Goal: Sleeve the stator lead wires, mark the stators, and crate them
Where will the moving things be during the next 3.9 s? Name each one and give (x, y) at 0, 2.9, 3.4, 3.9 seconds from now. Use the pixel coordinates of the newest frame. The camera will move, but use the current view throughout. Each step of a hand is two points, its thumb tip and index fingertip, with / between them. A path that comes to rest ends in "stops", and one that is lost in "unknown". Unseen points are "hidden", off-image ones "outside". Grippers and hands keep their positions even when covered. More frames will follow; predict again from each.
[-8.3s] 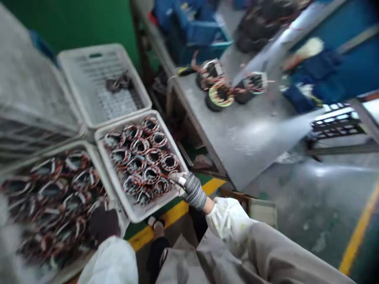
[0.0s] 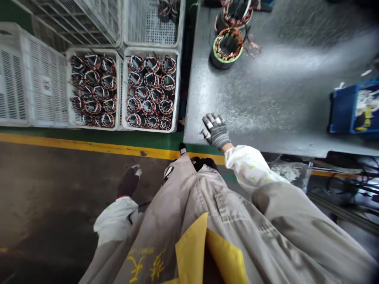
copper-wound stator with loose leads: hidden outside (356, 86) outside
right hand: (204, 130)/(204, 118) (378, 124)/(364, 127) unknown

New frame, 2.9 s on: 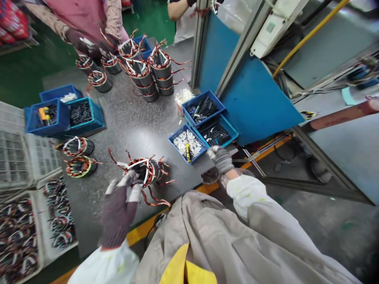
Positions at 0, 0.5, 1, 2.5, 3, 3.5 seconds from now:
copper-wound stator with loose leads: (144, 171) (142, 173) (145, 180) (145, 175) (148, 172) (150, 173)
left hand: (137, 189)/(136, 173) (154, 177)/(148, 183) (154, 164)/(154, 157) (139, 167)/(141, 162) stops

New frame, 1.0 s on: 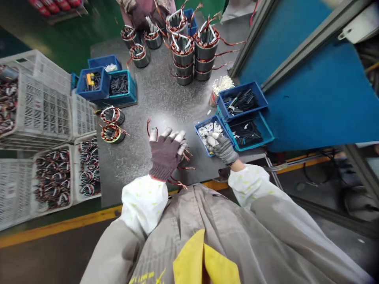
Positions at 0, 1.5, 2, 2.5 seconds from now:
left hand: (182, 144)/(183, 137) (167, 143)/(169, 139) stops
right hand: (206, 138)/(205, 138) (182, 147)/(177, 144) (233, 137)/(239, 137) (209, 143)/(207, 142)

